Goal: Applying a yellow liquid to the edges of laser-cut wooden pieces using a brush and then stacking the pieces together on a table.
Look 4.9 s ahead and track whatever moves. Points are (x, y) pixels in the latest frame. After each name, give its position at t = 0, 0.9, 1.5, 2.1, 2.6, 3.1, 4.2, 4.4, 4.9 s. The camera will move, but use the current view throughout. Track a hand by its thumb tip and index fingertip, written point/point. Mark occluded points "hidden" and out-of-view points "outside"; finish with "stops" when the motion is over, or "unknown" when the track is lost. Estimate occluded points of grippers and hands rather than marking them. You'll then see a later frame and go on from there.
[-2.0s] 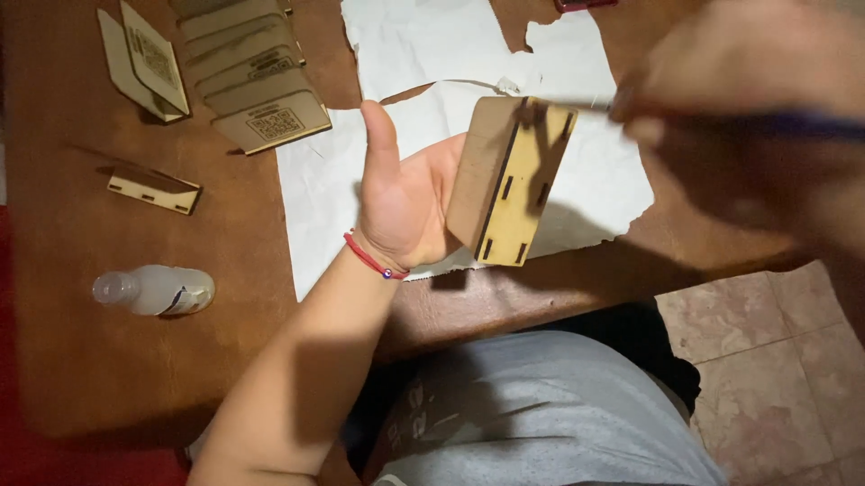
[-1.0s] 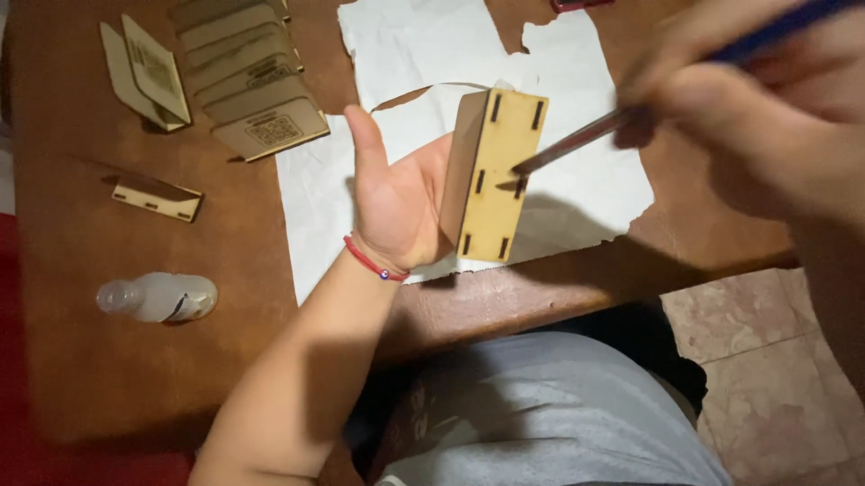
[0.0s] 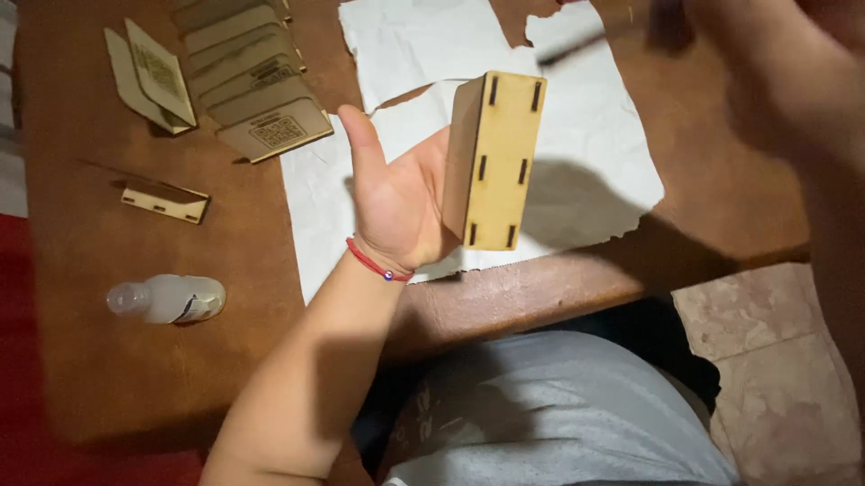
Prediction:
blue-handled paintbrush: (669, 14) (687, 146) (689, 114) (660, 299) (647, 273) (704, 159) (706, 95) (698, 108) (700, 125)
right hand: (667, 43)/(712, 27) (662, 179)/(630, 175) (658, 191)/(596, 159) (584, 284)/(558, 271) (606, 312)/(563, 277) (642, 159)/(621, 171) (658, 104)/(567, 93) (609, 101)/(599, 134) unknown

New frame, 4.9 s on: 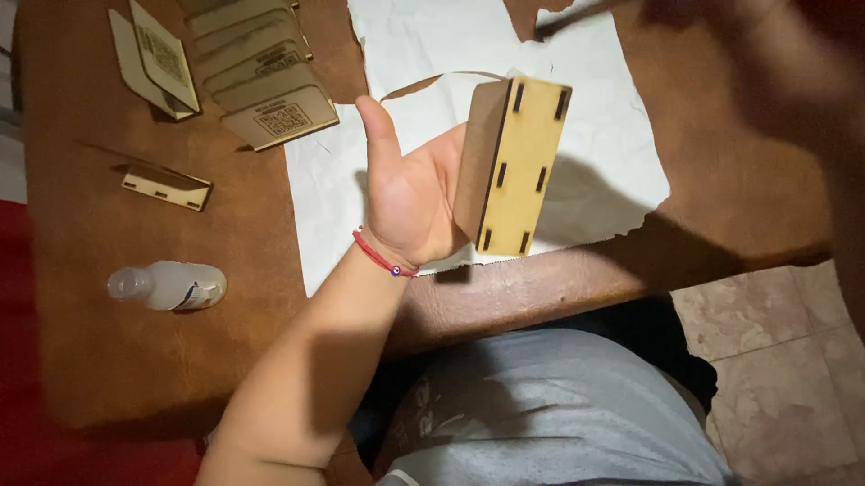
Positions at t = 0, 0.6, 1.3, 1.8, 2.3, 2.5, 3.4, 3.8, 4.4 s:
laser-cut wooden napkin holder: (510, 165) (513, 169) (515, 184) (517, 181) (513, 167) (523, 164) (541, 106) outside outside
blue-handled paintbrush: (719, 126) (722, 146) (752, 58) (782, 69) (808, 76) (800, 133) (811, 170) (829, 173) (797, 151)
left hand: (361, 106)/(531, 106) (364, 108)/(530, 112) (373, 111)/(539, 127) (375, 117)/(535, 123) (380, 151)/(509, 126) (392, 170)/(515, 148) (511, 261)/(508, 120) outside outside

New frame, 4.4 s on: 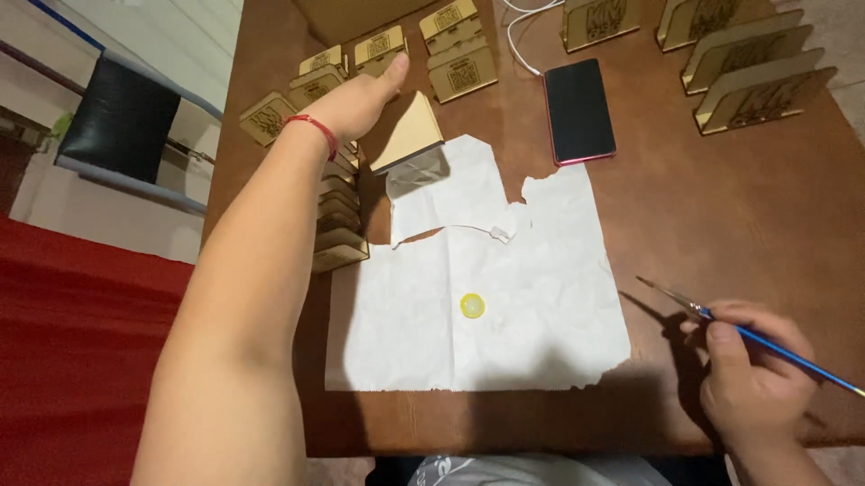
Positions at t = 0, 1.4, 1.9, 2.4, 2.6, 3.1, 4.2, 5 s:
laser-cut wooden napkin holder: (408, 135) (393, 81) (396, 81) (389, 95) (387, 101) (404, 132) (395, 130) (395, 132)
blue-handled paintbrush: (747, 333) hidden (744, 394) (742, 402) (736, 399) (715, 365) (527, 228) (479, 239)
left hand: (407, 55)/(399, 94) (396, 28)/(375, 56) (401, 18)/(380, 49) (401, 29)/(372, 67) (410, 47)/(373, 65) (410, 106)/(388, 129) (405, 83)/(382, 113) (362, 105)/(365, 116)

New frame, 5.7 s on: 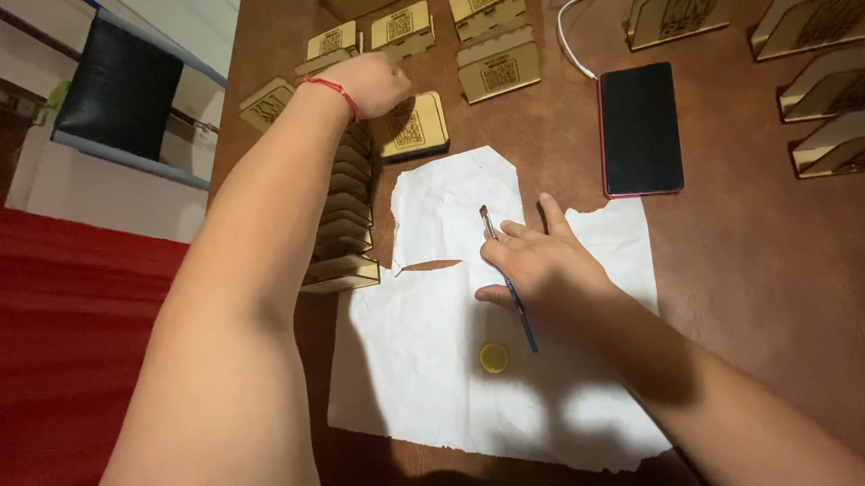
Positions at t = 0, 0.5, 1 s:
laser-cut wooden napkin holder: (412, 127) (417, 86) (444, 70)
left hand: (384, 83)/(379, 95) (396, 41)/(385, 55) (633, 136)/(697, 115)

